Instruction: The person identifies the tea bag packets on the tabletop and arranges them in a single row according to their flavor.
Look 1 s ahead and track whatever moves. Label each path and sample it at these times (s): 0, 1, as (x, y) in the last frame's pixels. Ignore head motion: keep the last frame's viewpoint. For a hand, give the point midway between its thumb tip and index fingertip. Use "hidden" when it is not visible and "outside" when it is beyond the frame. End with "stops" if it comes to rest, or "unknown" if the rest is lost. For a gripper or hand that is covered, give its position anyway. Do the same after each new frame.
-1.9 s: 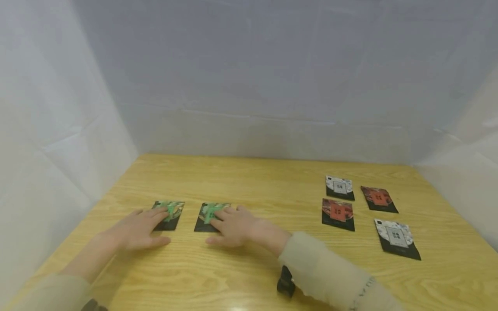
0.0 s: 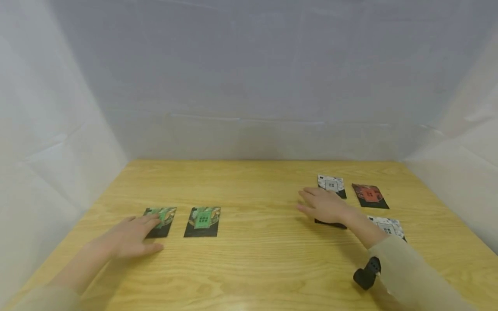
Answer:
right hand: (290, 198) (310, 190)

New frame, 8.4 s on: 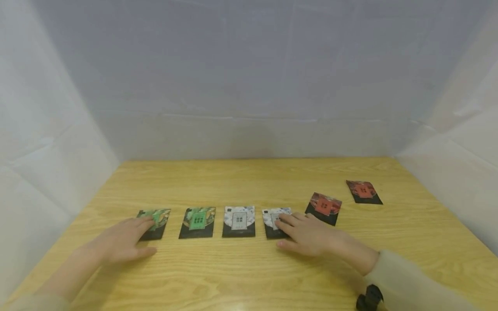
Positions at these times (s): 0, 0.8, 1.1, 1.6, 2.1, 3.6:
red tea bag packet: (323, 208) (323, 208) (322, 208) (322, 215) (323, 221) (323, 222)
right hand: (269, 229) (284, 213) (305, 209) (310, 221) (314, 222) unknown

